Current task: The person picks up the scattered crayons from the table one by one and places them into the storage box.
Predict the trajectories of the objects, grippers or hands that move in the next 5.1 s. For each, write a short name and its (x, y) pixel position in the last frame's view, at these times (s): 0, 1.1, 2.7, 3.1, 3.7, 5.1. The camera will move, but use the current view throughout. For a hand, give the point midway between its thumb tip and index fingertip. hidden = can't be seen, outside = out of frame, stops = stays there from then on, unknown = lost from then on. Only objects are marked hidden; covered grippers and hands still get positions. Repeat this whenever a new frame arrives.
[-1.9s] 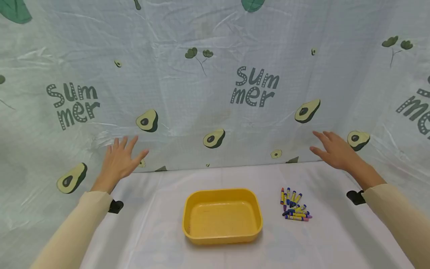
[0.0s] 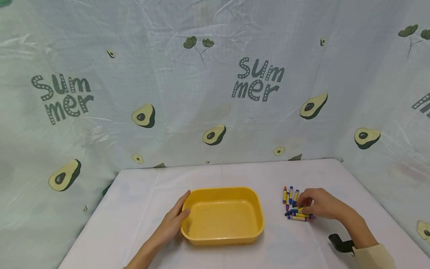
blue crayon with yellow wrapper: (296, 211) (300, 214) (265, 187) (238, 189) (220, 203) (219, 210)
right hand: (295, 209) (298, 215) (262, 190) (235, 191) (213, 203) (236, 199)

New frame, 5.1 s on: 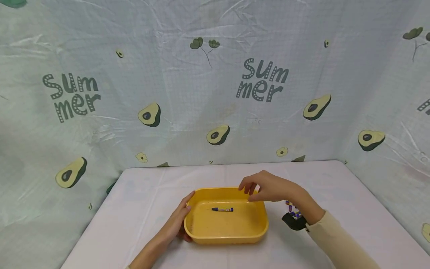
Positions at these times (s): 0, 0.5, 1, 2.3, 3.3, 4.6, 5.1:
gray-blue crayon with yellow wrapper: hidden (304, 211) hidden (307, 206) (294, 188) (230, 188) (220, 199)
right hand: (241, 197) (283, 197) (296, 208) (305, 204) (295, 188) (232, 188) (221, 198)

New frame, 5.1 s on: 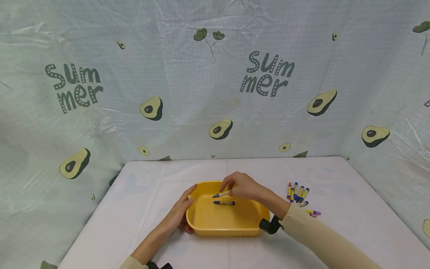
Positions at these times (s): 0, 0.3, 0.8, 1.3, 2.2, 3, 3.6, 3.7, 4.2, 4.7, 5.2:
gray-blue crayon with yellow wrapper: (222, 194) (221, 202) (222, 204) (222, 206) (224, 209) stops
dark navy crayon with yellow wrapper: (298, 206) (298, 206) (298, 206) (298, 206) (298, 206) (298, 206) (298, 206) (298, 206) (298, 206) (298, 201) (294, 198)
right hand: (223, 193) (222, 197) (221, 200) (222, 203) (242, 190) (294, 196) (295, 202) (295, 203) (293, 205) (292, 202) (288, 198)

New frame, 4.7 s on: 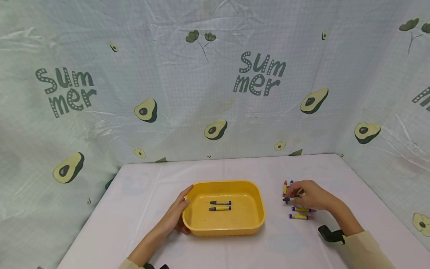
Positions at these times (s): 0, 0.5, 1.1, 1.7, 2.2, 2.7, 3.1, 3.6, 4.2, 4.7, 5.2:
dark navy crayon with yellow wrapper: (292, 199) (288, 196) (263, 187) (225, 186) (215, 197) (211, 205) stops
right hand: (287, 200) (283, 196) (258, 188) (220, 187) (210, 197) (204, 205) (203, 207) (203, 207) (206, 201) (236, 189) (277, 196)

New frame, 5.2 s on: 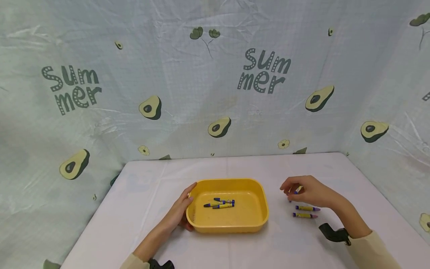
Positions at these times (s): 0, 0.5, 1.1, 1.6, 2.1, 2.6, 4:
purple crayon with yellow wrapper: (308, 208) (308, 208) (305, 211) (305, 210) (306, 207) (301, 204) (236, 183)
right hand: (281, 194) (299, 203) (298, 210) (298, 209) (297, 205) (293, 203) (229, 183)

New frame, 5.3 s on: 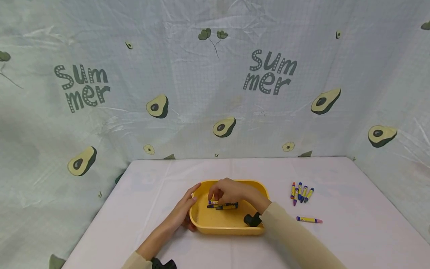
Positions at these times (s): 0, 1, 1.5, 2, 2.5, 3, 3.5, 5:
right hand: (210, 202) (210, 201) (215, 196) (240, 191) (276, 199) (291, 210) (293, 219) (301, 223)

